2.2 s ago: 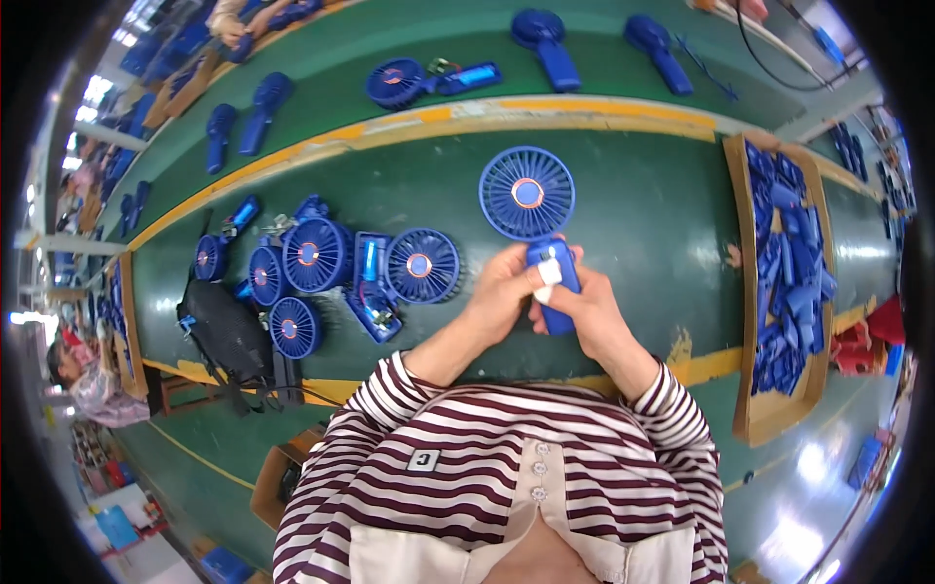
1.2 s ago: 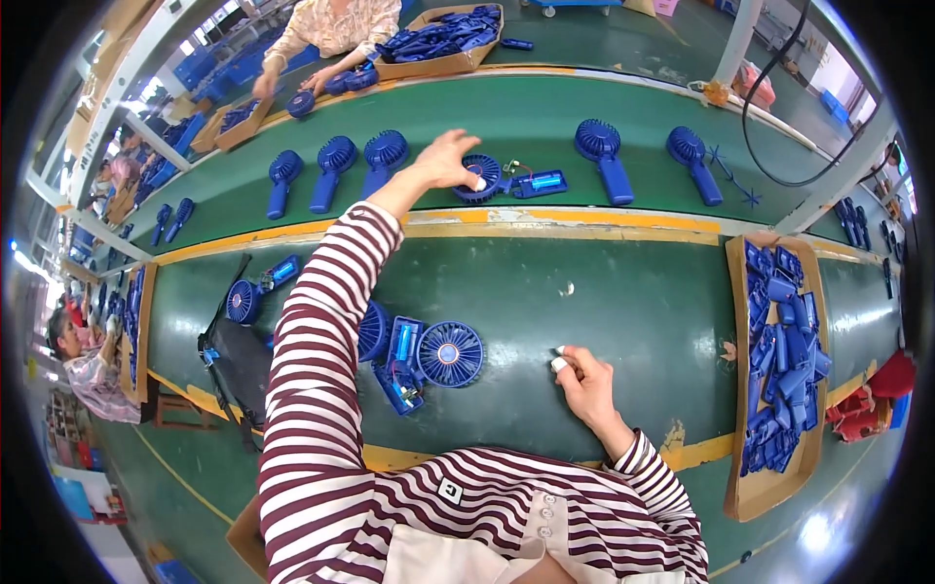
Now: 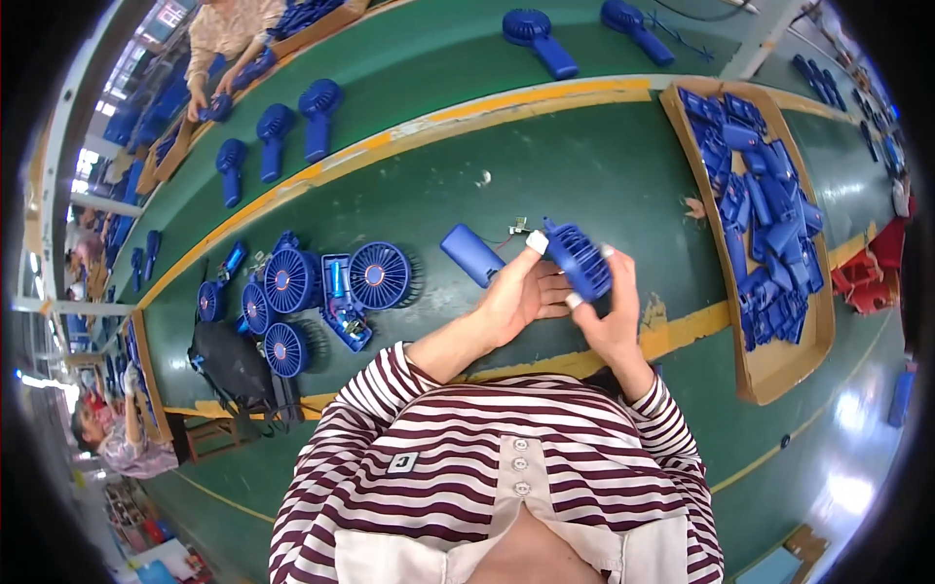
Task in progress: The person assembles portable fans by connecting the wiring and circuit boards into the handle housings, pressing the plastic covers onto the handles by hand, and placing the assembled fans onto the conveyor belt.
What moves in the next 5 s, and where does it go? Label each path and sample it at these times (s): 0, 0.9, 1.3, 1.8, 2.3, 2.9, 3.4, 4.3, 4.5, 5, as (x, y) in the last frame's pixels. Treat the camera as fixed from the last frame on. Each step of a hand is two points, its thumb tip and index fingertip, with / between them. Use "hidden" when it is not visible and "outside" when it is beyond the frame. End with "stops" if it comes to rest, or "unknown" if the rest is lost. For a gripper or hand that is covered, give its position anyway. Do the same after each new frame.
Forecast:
round blue fan head with wired circuit board: (579, 260) (582, 162) (585, 147) (510, 190) (504, 185) (514, 200) (504, 204) (467, 195) (460, 197) (447, 201)
blue handle housing with battery: (473, 254) (519, 247) (490, 265) (500, 280) (488, 287) (498, 300) (499, 302) (509, 285) (504, 284) (498, 284)
left hand: (541, 239)/(574, 260) (521, 257)/(515, 232) (495, 237)/(506, 240) (524, 272)/(523, 255) (495, 237)/(507, 248) (507, 250)/(521, 261) (507, 250)/(521, 262) (490, 240)/(510, 240) (483, 235)/(507, 238) (481, 237)/(507, 240)
right hand: (577, 297)/(605, 245) (636, 176)/(612, 159) (627, 162)/(602, 154) (550, 184)/(540, 182) (556, 193)/(541, 192) (509, 270)/(503, 254) (517, 268)/(509, 254) (528, 266)/(525, 257) (526, 257)/(520, 246) (528, 250)/(518, 242)

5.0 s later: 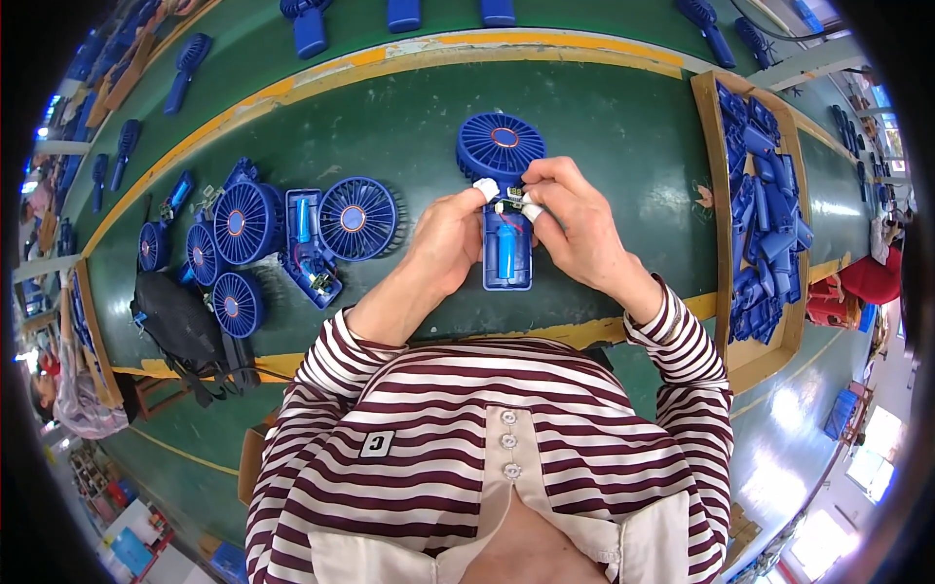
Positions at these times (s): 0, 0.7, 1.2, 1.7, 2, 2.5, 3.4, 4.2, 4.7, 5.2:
round blue fan head with wired circuit board: (501, 147) (502, 151) (502, 156) (495, 154) (496, 156) (493, 152) (460, 114) (455, 117) (493, 146) (470, 136)
blue handle housing with battery: (507, 247) (508, 252) (506, 257) (496, 252) (491, 255) (486, 251) (497, 218) (476, 218) (482, 245) (476, 232)
left hand: (485, 186)/(513, 192) (487, 191)/(507, 198) (507, 220)/(514, 214) (487, 221)/(500, 208) (484, 219)/(495, 212) (481, 205)/(494, 201) (479, 182)/(485, 176) (467, 181)/(472, 171) (475, 210)/(485, 200) (470, 197)/(486, 193)
right hand: (541, 210)/(533, 199) (541, 221)/(533, 207) (530, 234)/(526, 221) (511, 243)/(511, 225) (511, 238)/(516, 228) (506, 231)/(511, 223) (528, 209)/(539, 170) (500, 247)/(503, 196) (503, 286)/(487, 249) (755, 174)/(761, 169)

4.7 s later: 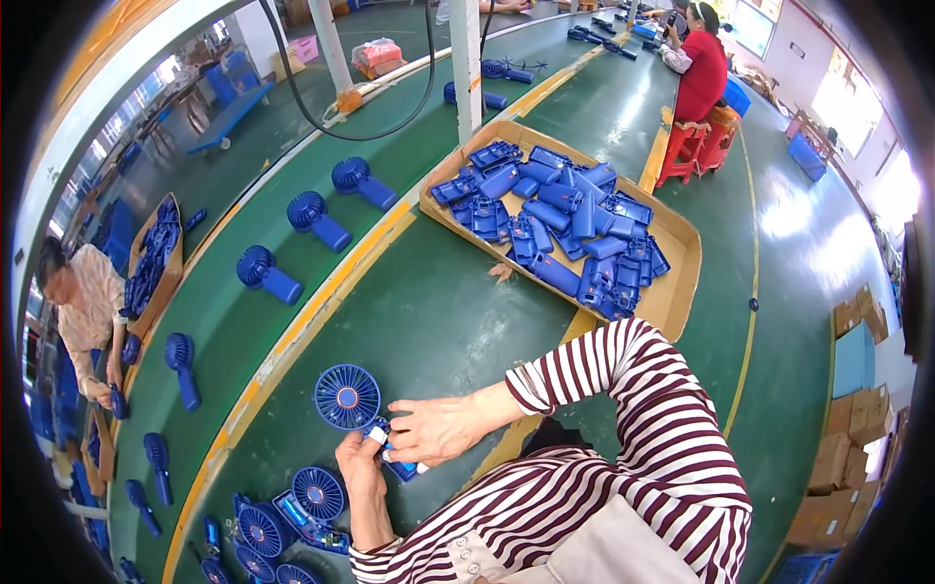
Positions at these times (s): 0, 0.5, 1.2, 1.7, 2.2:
round blue fan head with wired circuit board: (348, 397) (335, 400) (335, 403) (337, 398) (321, 407)
blue plastic handle cover: hidden hidden hidden (551, 219) (426, 303)
left hand: (378, 437)/(378, 426) (367, 433)/(375, 422) (366, 433)/(375, 424) (366, 428)/(377, 421) (358, 432)/(365, 419)
right hand: (427, 466)/(393, 457) (513, 208)/(515, 198) (532, 220)/(530, 214) (543, 221)/(547, 206) (421, 274)/(410, 270)

